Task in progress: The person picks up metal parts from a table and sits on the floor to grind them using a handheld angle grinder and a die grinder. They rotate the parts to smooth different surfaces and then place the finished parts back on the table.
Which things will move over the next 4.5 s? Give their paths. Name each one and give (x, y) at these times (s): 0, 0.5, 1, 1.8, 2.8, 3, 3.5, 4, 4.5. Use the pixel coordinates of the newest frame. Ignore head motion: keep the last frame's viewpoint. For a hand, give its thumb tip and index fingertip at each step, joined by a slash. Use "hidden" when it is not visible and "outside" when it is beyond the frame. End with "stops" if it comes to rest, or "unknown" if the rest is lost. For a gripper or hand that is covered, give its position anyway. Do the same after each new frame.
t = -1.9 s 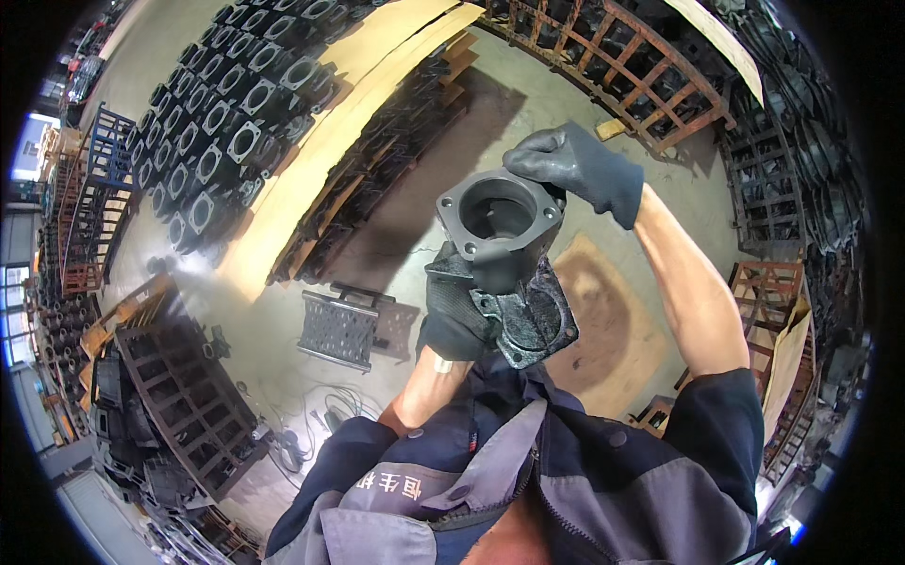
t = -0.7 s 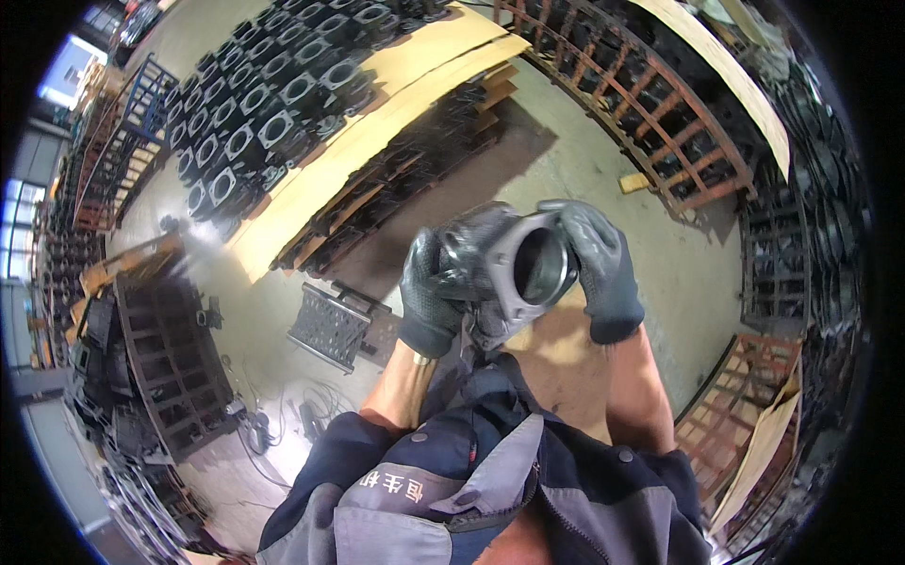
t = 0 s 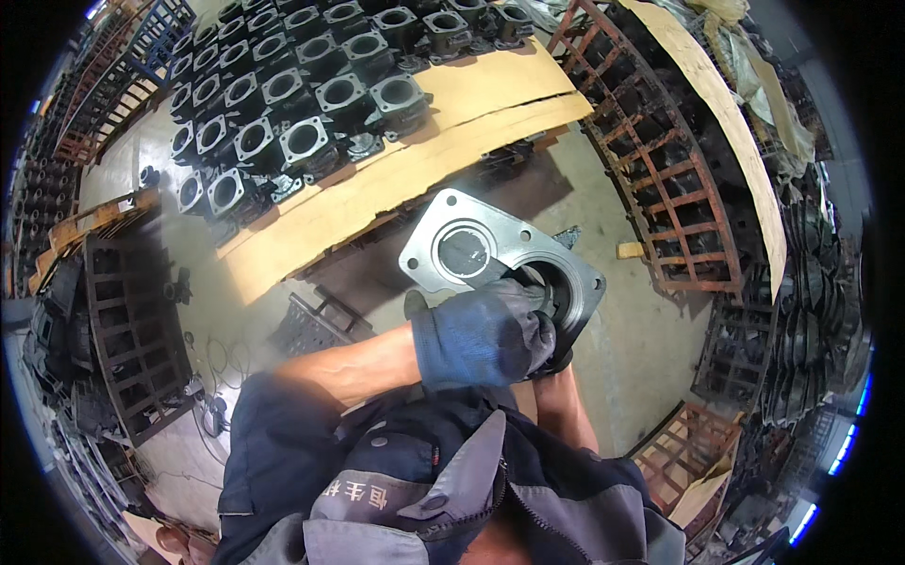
dark cast metal flanged housing: (502, 271) (511, 181) (549, 137) (532, 122) (492, 100) (481, 101) (491, 114) (464, 85) (463, 84)
left hand: (527, 348)/(526, 335) (545, 241)/(540, 234) (589, 184)/(586, 165) (525, 120)/(516, 117) (452, 182)/(451, 178) (414, 249)/(416, 247) (446, 353)/(449, 352) (438, 338)/(442, 337) (430, 343)/(434, 343)
right hand: (547, 293)/(516, 281) (564, 190)/(526, 187) (589, 131)/(552, 132) (585, 146)/(553, 141) (509, 102)/(508, 100) (496, 106)/(497, 102) (518, 118)/(520, 117) (473, 84)/(478, 94) (475, 84)/(477, 90)

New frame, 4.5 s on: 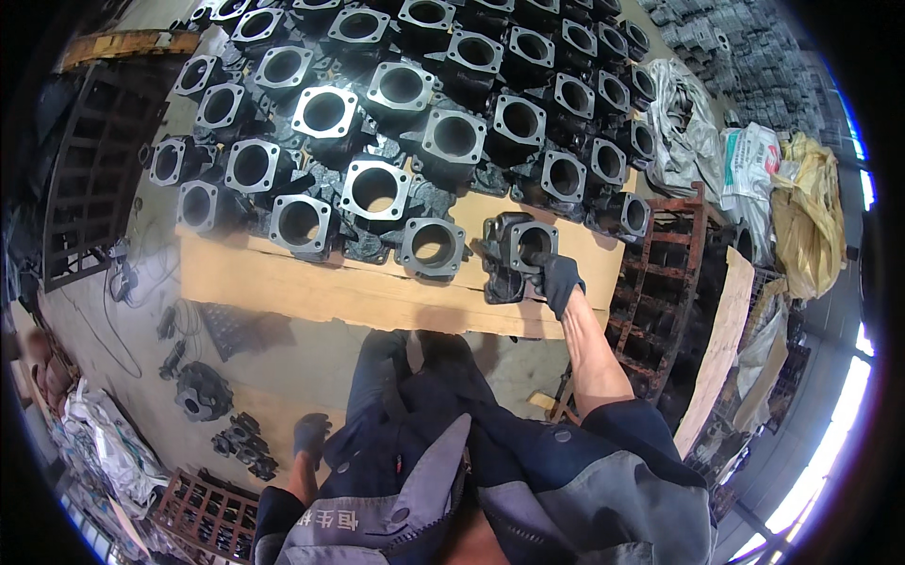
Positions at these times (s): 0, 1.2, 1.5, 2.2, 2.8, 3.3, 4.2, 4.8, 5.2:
dark cast metal flanged housing: (519, 256) (495, 230) (498, 228) (493, 230) hidden hidden hidden hidden hidden
dark cast metal flanged housing: (228, 442) (228, 442) (228, 442) (228, 442) (228, 442) (228, 442) (247, 427) (214, 434) (198, 412)
left hand: (323, 418)/(327, 416) (320, 413)/(325, 414) (321, 419)/(326, 418) (418, 468)/(416, 467) (380, 504)/(385, 501) (309, 495)/(312, 492) (254, 418)/(250, 421) (205, 441)/(213, 443) (187, 416)/(192, 420)
right hand: (533, 253)/(529, 259) (498, 231)/(493, 236) (500, 228)/(495, 231) (506, 284)/(501, 292) (311, 422)/(319, 415) (219, 376)/(227, 374) (181, 344)/(184, 337) (192, 394)/(193, 393) (187, 404)/(195, 405)

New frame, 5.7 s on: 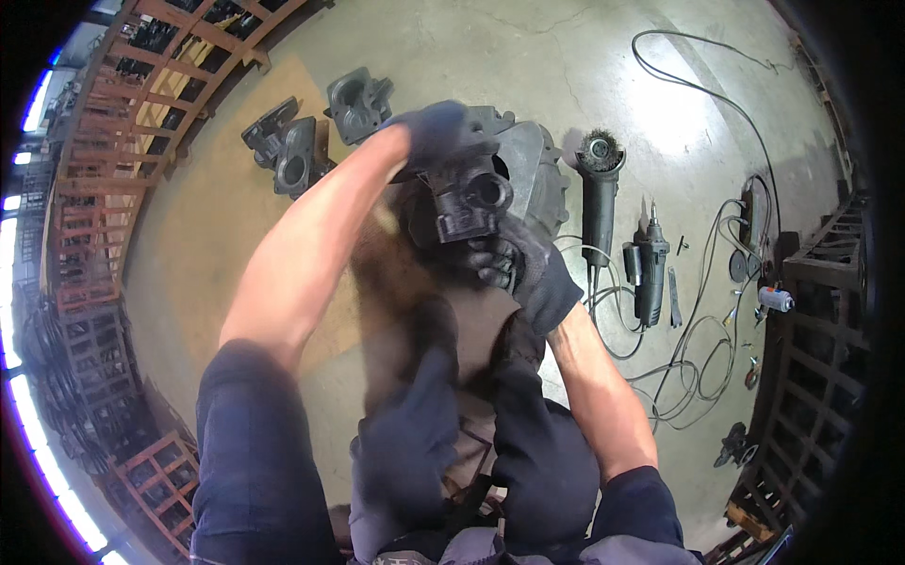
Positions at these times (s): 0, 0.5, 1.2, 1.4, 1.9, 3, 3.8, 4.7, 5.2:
angle grinder with wire brush: (598, 195) (598, 195) (617, 223) (687, 251) (820, 398) (631, 218) (609, 225) (567, 208) (563, 205)
left hand: (490, 151)/(476, 144) (481, 126)/(474, 126) (488, 315)/(490, 285) (611, 347)/(609, 289) (707, 463)/(728, 401) (692, 320)/(687, 270) (694, 337)/(693, 287) (671, 317)/(665, 275) (668, 310)/(666, 275)
right hand: (508, 220)/(487, 226) (601, 220)/(624, 218) (595, 238)/(597, 244) (666, 273)/(665, 259) (846, 376)/(820, 264) (625, 246)/(653, 207) (618, 266)/(639, 229) (589, 251)/(613, 215) (586, 253)/(610, 218)

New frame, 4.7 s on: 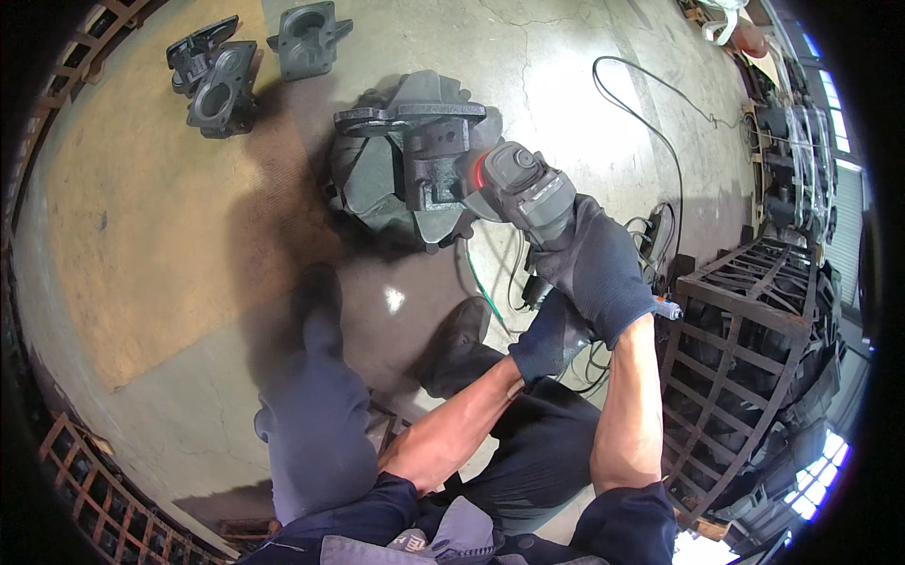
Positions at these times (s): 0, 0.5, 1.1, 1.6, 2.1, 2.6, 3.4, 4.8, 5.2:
angle grinder with wire brush: (540, 209) (539, 205) (540, 205) (543, 202) (526, 202) (512, 205) (548, 194) (556, 213) (555, 212)
left hand: (603, 318)/(598, 281) (600, 312)/(597, 281) (604, 314)/(600, 285) (602, 311)/(598, 282) (585, 304)/(581, 275) (588, 303)/(583, 270) (605, 301)/(603, 270) (613, 320)/(612, 289) (606, 320)/(606, 285)
right hand: (548, 251)/(572, 223) (547, 253)/(571, 225) (550, 254)/(572, 223) (552, 253)/(573, 225) (534, 253)/(557, 223) (528, 257)/(547, 217) (550, 247)/(574, 215) (560, 257)/(585, 229) (559, 260)/(584, 232)

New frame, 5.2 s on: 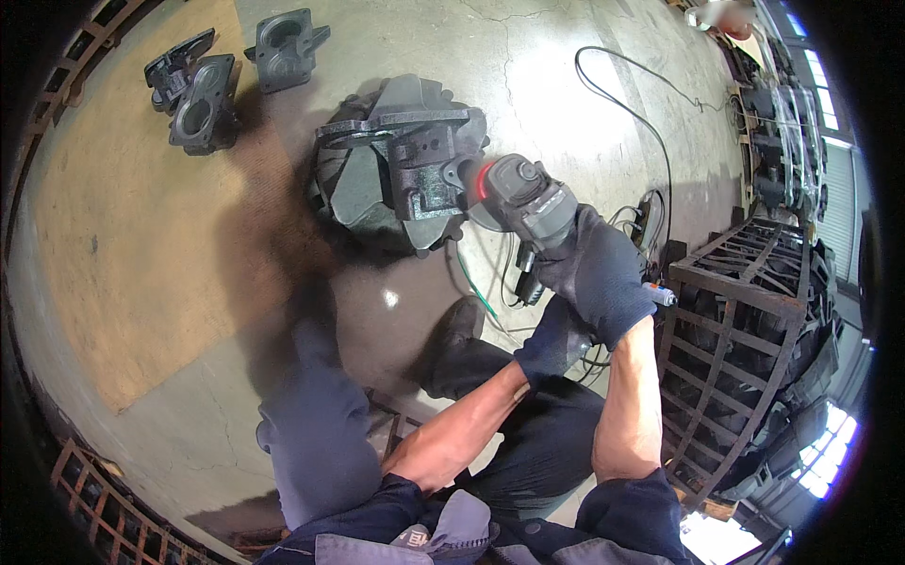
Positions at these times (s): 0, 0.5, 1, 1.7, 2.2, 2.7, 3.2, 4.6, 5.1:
angle grinder with wire brush: (543, 216) (542, 216) (578, 234) (526, 169) (517, 160) stops
black straight die grinder: (530, 282) (530, 282) (557, 256) (570, 242) (564, 257) (666, 300) (576, 296) (553, 236) (553, 243)
left hand: (599, 316)/(598, 280) (599, 319)/(593, 282) (565, 320)/(545, 290) (515, 208)/(498, 188) (546, 234)/(535, 216) (648, 365)/(610, 354) (596, 359)/(571, 359) (584, 248)/(587, 279) (577, 243)/(578, 270)
right hand: (549, 262)/(573, 231) (548, 257)/(568, 231) (580, 253)/(560, 234) (541, 253)/(565, 257) (556, 262)/(555, 263) (663, 305)/(617, 298) (567, 259)/(517, 262) (507, 231)/(482, 242) (505, 229)/(479, 238)

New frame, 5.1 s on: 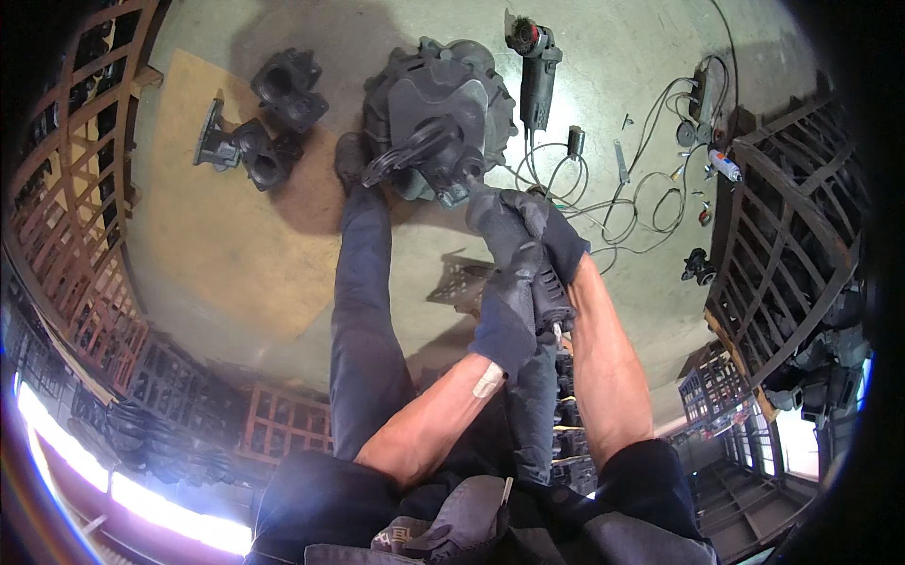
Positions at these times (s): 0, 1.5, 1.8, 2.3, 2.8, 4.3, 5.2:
black straight die grinder: (515, 250) (506, 248) (494, 254) (491, 251) (486, 248) (605, 143) (607, 146)
left hand: (528, 252)/(538, 257) (528, 249)/(535, 274) (512, 256)/(519, 279) (513, 259)/(512, 275) (507, 251)/(509, 270) (409, 132)/(402, 119) (414, 118)/(400, 116)
right hand: (507, 205)/(493, 210) (511, 201)/(490, 212) (507, 204)/(481, 211) (507, 205)/(471, 214) (504, 203)/(474, 211) (601, 135)/(612, 132) (576, 139)/(586, 136)

